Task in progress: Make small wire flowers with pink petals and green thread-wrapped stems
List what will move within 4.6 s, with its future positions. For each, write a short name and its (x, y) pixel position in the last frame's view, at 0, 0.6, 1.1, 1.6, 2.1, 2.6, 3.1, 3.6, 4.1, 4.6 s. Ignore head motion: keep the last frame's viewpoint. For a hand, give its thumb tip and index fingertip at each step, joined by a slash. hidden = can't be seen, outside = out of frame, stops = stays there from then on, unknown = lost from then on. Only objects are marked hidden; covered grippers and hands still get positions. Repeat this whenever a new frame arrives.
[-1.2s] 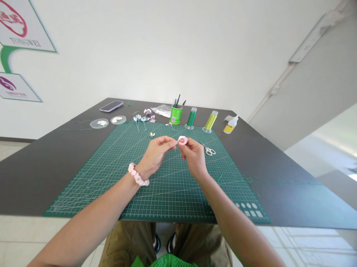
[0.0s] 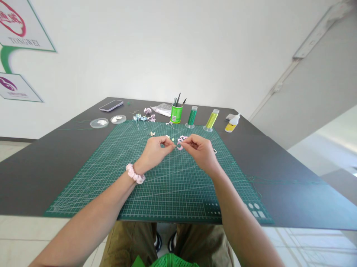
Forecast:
pink looped petal on a wire stem: (180, 146) (178, 137) (181, 140) (184, 153) (182, 152) (179, 143) (178, 137) (179, 137) (184, 147) (183, 157)
left hand: (175, 146)/(173, 150) (174, 139)/(170, 143) (177, 142)/(172, 147) (180, 153)/(175, 155) (178, 151)/(173, 155) (175, 145)/(172, 149) (174, 139)/(170, 143) (175, 139)/(170, 145) (180, 147)/(174, 152) (180, 157)/(175, 159)

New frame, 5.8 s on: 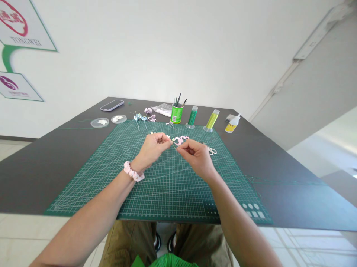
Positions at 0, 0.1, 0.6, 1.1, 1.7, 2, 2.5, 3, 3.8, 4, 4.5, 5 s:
pink looped petal on a wire stem: (177, 141) (177, 140) (178, 138) (180, 138) (180, 138) (179, 140) (181, 142) (184, 154) (178, 147) (177, 143) (179, 139) (183, 153)
left hand: (174, 142)/(169, 146) (174, 141)/(169, 146) (174, 140)/(168, 146) (176, 141)/(171, 146) (177, 139)/(174, 142) (176, 140)/(174, 143) (177, 143)/(175, 146) (180, 154)/(175, 157) (174, 147)/(170, 152) (173, 143)/(169, 148) (175, 141)/(170, 145) (179, 153)/(173, 156)
right hand: (178, 149)/(180, 155) (177, 150)/(178, 155) (176, 149)/(177, 154) (173, 148)/(176, 152) (175, 148)/(175, 146) (180, 147)/(175, 140) (176, 146)/(179, 152) (180, 145)/(181, 150) (179, 147)/(182, 153) (179, 147)/(183, 154) (178, 148)/(182, 154) (179, 148)/(181, 152)

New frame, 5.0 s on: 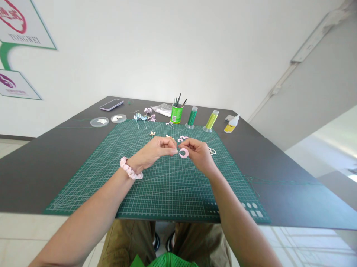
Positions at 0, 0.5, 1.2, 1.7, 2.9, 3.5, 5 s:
pink looped petal on a wire stem: (184, 153) (181, 156) (178, 144) (179, 140) (184, 158) (181, 153) (179, 138)
left hand: (180, 152)/(173, 155) (176, 155)/(173, 157) (174, 145)/(169, 149) (175, 142)/(170, 146) (181, 157)/(175, 159) (177, 153)/(172, 156) (174, 140)/(169, 145)
right hand: (180, 147)/(181, 151) (180, 147)/(182, 153) (179, 150)/(180, 156) (178, 149)/(180, 156) (178, 147)/(183, 154) (181, 145)/(184, 154) (174, 153)/(184, 161)

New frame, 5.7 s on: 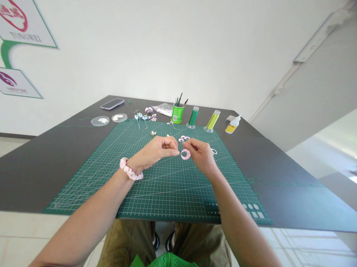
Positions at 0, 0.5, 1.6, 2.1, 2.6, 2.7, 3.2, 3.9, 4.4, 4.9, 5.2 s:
pink looped petal on a wire stem: (185, 154) (182, 153) (178, 136) (182, 144) (184, 159) (184, 160) (180, 151) (178, 138) (184, 147) (184, 161) (182, 160)
left hand: (182, 153)/(174, 156) (177, 152)/(173, 156) (173, 137)/(168, 142) (178, 144)/(172, 148) (180, 157)/(173, 160) (178, 158)/(173, 160) (174, 150)/(170, 154) (174, 139)/(169, 144) (179, 147)/(172, 151) (178, 159)/(173, 161) (175, 159)/(173, 161)
right hand: (183, 144)/(189, 153) (184, 144)/(187, 155) (177, 153)/(184, 163) (178, 150)/(185, 159) (182, 146)/(188, 156) (182, 146)/(188, 155) (182, 147)/(187, 158) (175, 154)/(183, 164) (177, 151)/(185, 160) (181, 147)/(185, 156) (182, 148)/(186, 157)

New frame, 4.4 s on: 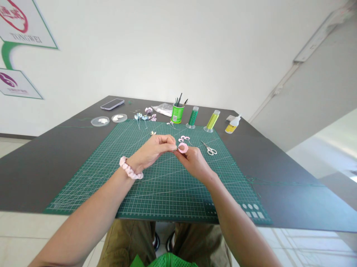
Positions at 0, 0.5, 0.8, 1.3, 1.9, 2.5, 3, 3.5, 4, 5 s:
pink looped petal on a wire stem: (182, 148) (183, 161) (181, 161) (177, 150) (178, 141) (179, 142) (182, 150) (182, 162) (177, 148) (181, 150)
left hand: (177, 148)/(171, 152) (177, 160)/(172, 162) (174, 159)/(172, 161) (170, 149)/(168, 153) (174, 143)/(169, 147) (175, 143)/(169, 148) (178, 151)/(171, 154) (178, 162)/(173, 164) (174, 149)/(169, 152) (177, 150)/(169, 153)
right hand: (176, 152)/(184, 160) (180, 148)/(184, 157) (180, 148)/(185, 157) (179, 153)/(184, 161) (173, 157)/(177, 164) (174, 154)/(183, 162) (173, 153)/(177, 159) (178, 151)/(180, 158) (179, 155)/(177, 161) (173, 151)/(174, 157)

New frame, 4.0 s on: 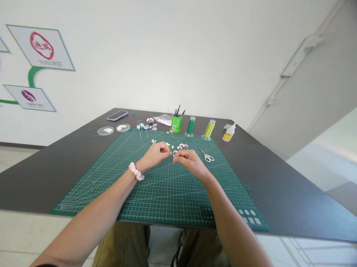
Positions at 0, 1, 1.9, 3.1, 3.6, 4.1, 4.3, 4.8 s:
pink looped petal on a wire stem: (175, 153) (178, 155) (177, 162) (175, 147) (173, 139) (182, 117) (187, 121) (188, 121)
left hand: (172, 154)/(167, 157) (174, 155)/(167, 157) (173, 162)/(169, 162) (172, 148)/(167, 153) (170, 138)/(164, 144) (178, 116)/(172, 121) (181, 119)/(176, 123) (182, 118)/(182, 124)
right hand: (176, 159)/(175, 165) (171, 155)/(173, 162) (174, 155)/(177, 159) (170, 157)/(167, 162) (170, 151)/(168, 157) (172, 125)/(178, 129) (175, 126)/(181, 129) (182, 123)/(182, 126)

